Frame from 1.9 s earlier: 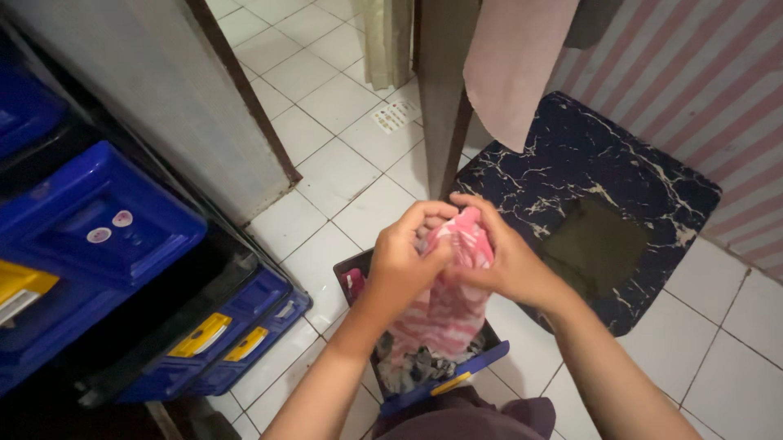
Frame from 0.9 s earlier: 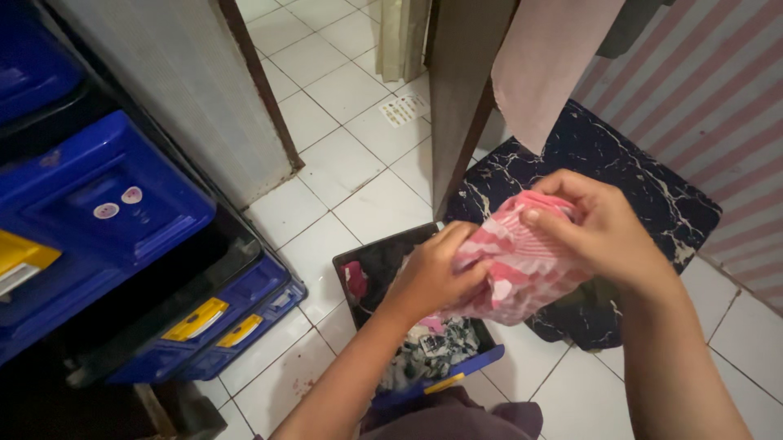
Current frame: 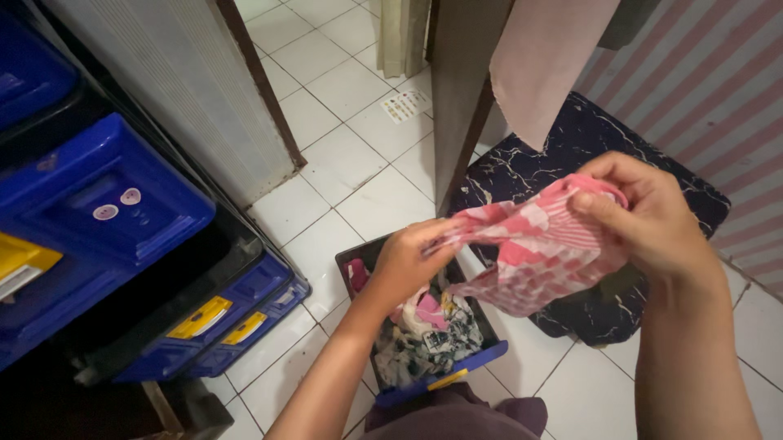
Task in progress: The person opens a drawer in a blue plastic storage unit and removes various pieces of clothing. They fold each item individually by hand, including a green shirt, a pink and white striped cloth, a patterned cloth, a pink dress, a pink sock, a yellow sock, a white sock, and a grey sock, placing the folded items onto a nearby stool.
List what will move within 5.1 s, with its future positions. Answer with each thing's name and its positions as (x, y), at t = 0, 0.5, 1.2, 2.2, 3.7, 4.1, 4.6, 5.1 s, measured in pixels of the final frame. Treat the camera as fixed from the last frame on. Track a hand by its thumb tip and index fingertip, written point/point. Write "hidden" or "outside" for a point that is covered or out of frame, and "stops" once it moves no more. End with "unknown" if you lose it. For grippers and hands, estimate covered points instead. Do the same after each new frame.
pink and white striped cloth: (538, 248) (554, 254) (484, 253) (480, 301) (471, 309) (577, 292) (624, 247) (624, 247)
black and white patterned shorts: (428, 348) (428, 348) (428, 348) (428, 348) (428, 348) (428, 348) (428, 348) (438, 284)
left hand: (457, 250)/(460, 223) (445, 256)/(445, 239) (379, 260)/(394, 226) (430, 307)/(455, 308) (443, 277)/(478, 282) (429, 311)/(452, 322) (403, 340)/(414, 336) (385, 375)/(393, 373)
right hand: (580, 200)/(577, 190) (605, 186)/(605, 176) (588, 210)/(585, 176) (502, 189)/(489, 195) (471, 383)/(434, 345) (608, 284)/(603, 283) (556, 294)/(563, 266) (446, 329)/(445, 327)

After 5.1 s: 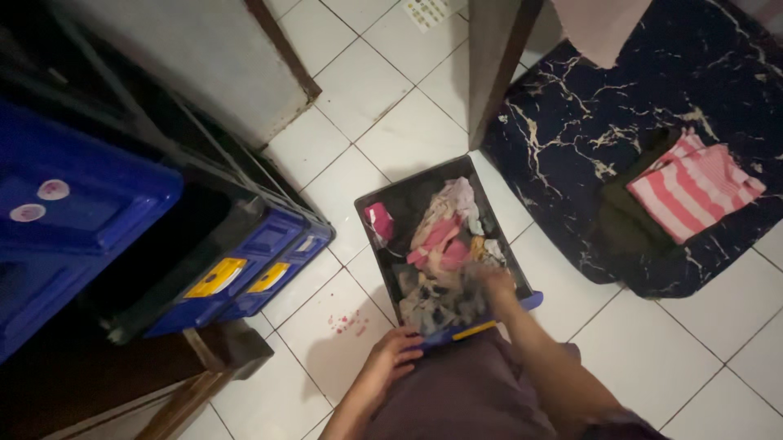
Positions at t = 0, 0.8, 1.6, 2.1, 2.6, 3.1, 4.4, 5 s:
black and white patterned shorts: (443, 299) outside (577, 380) outside outside outside outside (592, 394)
left hand: (402, 338)/(412, 332) (492, 240)/(517, 213) (500, 252)/(494, 192) (519, 262)/(517, 220) (496, 247)/(485, 151) (456, 213)/(481, 178) (534, 221)/(506, 164) (459, 191)/(461, 138)
right hand: (471, 283)/(470, 279) (568, 249)/(516, 259) (686, 213)/(645, 190) (605, 252)/(611, 212) (713, 263)/(765, 176) (750, 212)/outside (700, 236)/(572, 221) (633, 199)/(634, 201)

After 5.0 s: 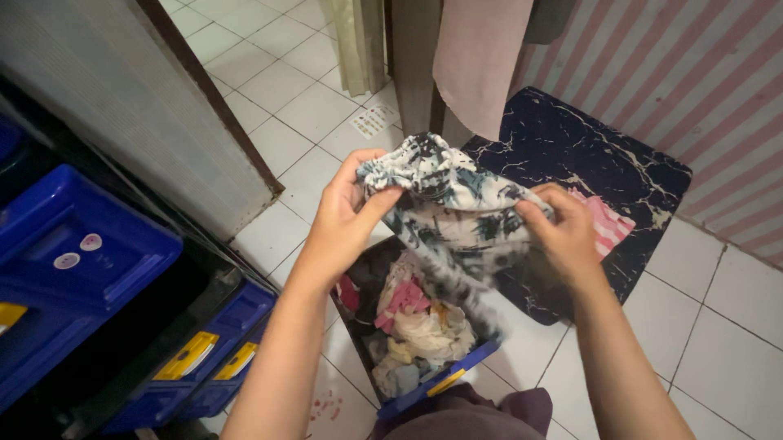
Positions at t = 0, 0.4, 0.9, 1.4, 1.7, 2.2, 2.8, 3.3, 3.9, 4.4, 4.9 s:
black and white patterned shorts: (455, 210) (436, 266) (437, 302) (453, 271) (444, 339) (402, 303) (441, 271) (436, 275) (440, 275) (452, 305) (478, 324)
left hand: (399, 189)/(395, 159) (360, 292)/(369, 258) (406, 274)/(431, 274) (450, 294)/(463, 282) (402, 270)/(415, 264) (352, 292)/(382, 281) (389, 273)/(395, 252) (410, 281)/(411, 262) (396, 270)/(390, 257) (435, 276)/(432, 266) (462, 297)/(448, 286)
right hand: (518, 205)/(520, 207) (538, 272)/(530, 273) (467, 260)/(460, 226) (519, 297)/(495, 216) (465, 314)/(449, 307) (485, 246)/(449, 254) (492, 249)/(483, 253) (508, 230)/(486, 240) (483, 253)/(472, 248) (464, 267)/(469, 244) (481, 310)/(478, 310)

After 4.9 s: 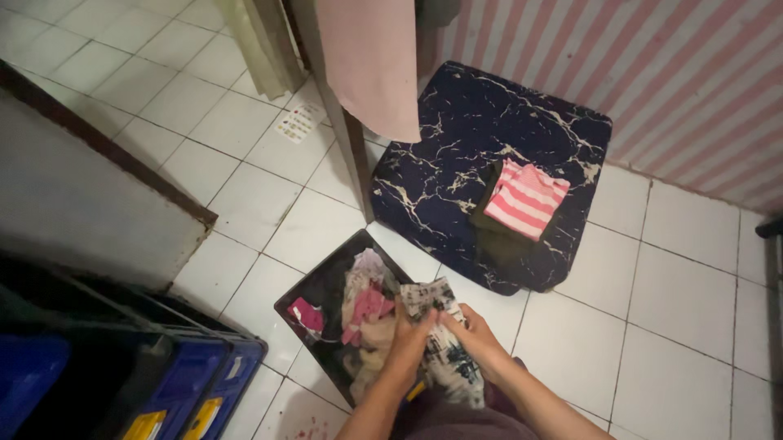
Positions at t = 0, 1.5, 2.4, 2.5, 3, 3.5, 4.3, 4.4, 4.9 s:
black and white patterned shorts: (440, 336) (400, 266) (552, 144) (557, 133) (523, 215) stops
pink and cream dress with yellow bow: (377, 336) (377, 336) (377, 336) (377, 336) (377, 336) (386, 381) (392, 276) (385, 281) (387, 322)
left hand: (422, 305)/(409, 293) (413, 280)/(389, 264) (374, 329)/(375, 320) (370, 339)/(373, 331) (336, 388)/(339, 375) (356, 336)/(383, 323) (271, 306)/(274, 299) (283, 302)/(271, 282) (375, 326)/(359, 312)
right hand: (444, 312)/(444, 308) (427, 296)/(424, 265) (569, 184)/(560, 185) (550, 174)/(550, 170) (422, 345)/(423, 344) outside (419, 241)/(387, 242) (416, 247)/(385, 249) (399, 263)/(367, 265)

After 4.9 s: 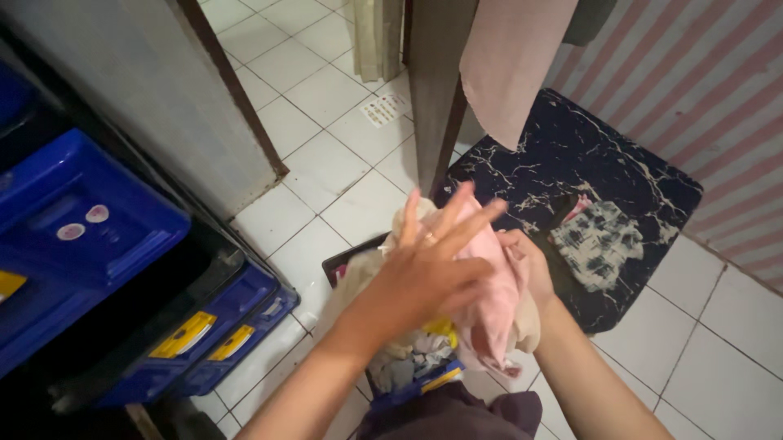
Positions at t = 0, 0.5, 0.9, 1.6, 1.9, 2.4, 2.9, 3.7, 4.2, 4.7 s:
pink and cream dress with yellow bow: (465, 287) (421, 291) (432, 265) (461, 255) (447, 259) (507, 320) (440, 307) (490, 260) (482, 245) (499, 230)
left hand: (472, 277)/(465, 259) (430, 195)/(426, 183) (344, 199)/(358, 174) (371, 201)/(366, 178) (366, 193)/(348, 189) (465, 341)/(476, 325) (454, 240)/(445, 226) (450, 252)/(434, 216) (440, 235)/(426, 230) (425, 236)/(423, 236)
right hand: (487, 241)/(455, 236) (467, 305)/(456, 263) (559, 207)/(560, 197) (585, 187)/(580, 175) (569, 177)/(572, 160) (640, 235)/(624, 225) (469, 249)/(459, 227) (499, 180)/(502, 164) (523, 163)/(529, 148) (574, 115)/(577, 107)

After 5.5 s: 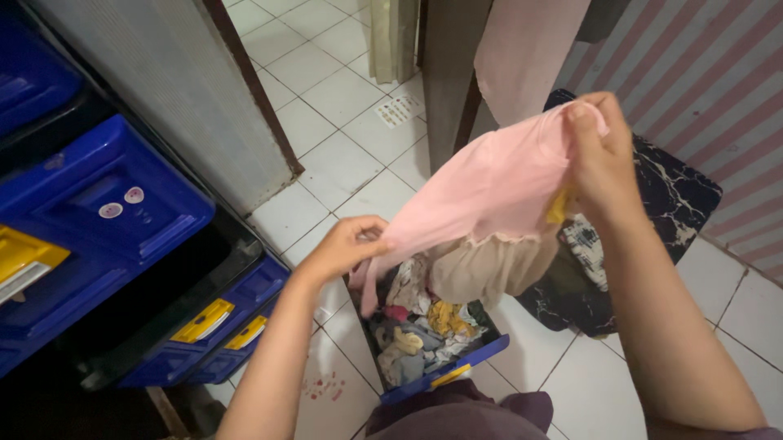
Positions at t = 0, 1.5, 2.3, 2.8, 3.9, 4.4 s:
pink and cream dress with yellow bow: (495, 208) (412, 370) (425, 288) (522, 202) (533, 173) (533, 173)
bright pink sock: hidden (452, 274) (452, 274) (452, 274) (434, 286) (476, 263)
left hand: (392, 249)/(392, 241) (438, 424)/(456, 430) (398, 287)/(417, 289) (399, 340)/(402, 339) (392, 323)/(415, 324) (439, 263)/(462, 226)
right hand: (577, 105)/(569, 115) (449, 433)/(407, 370) (438, 318)/(443, 316) (551, 187)/(544, 187) (449, 296)/(440, 273) (519, 283)/(519, 277)

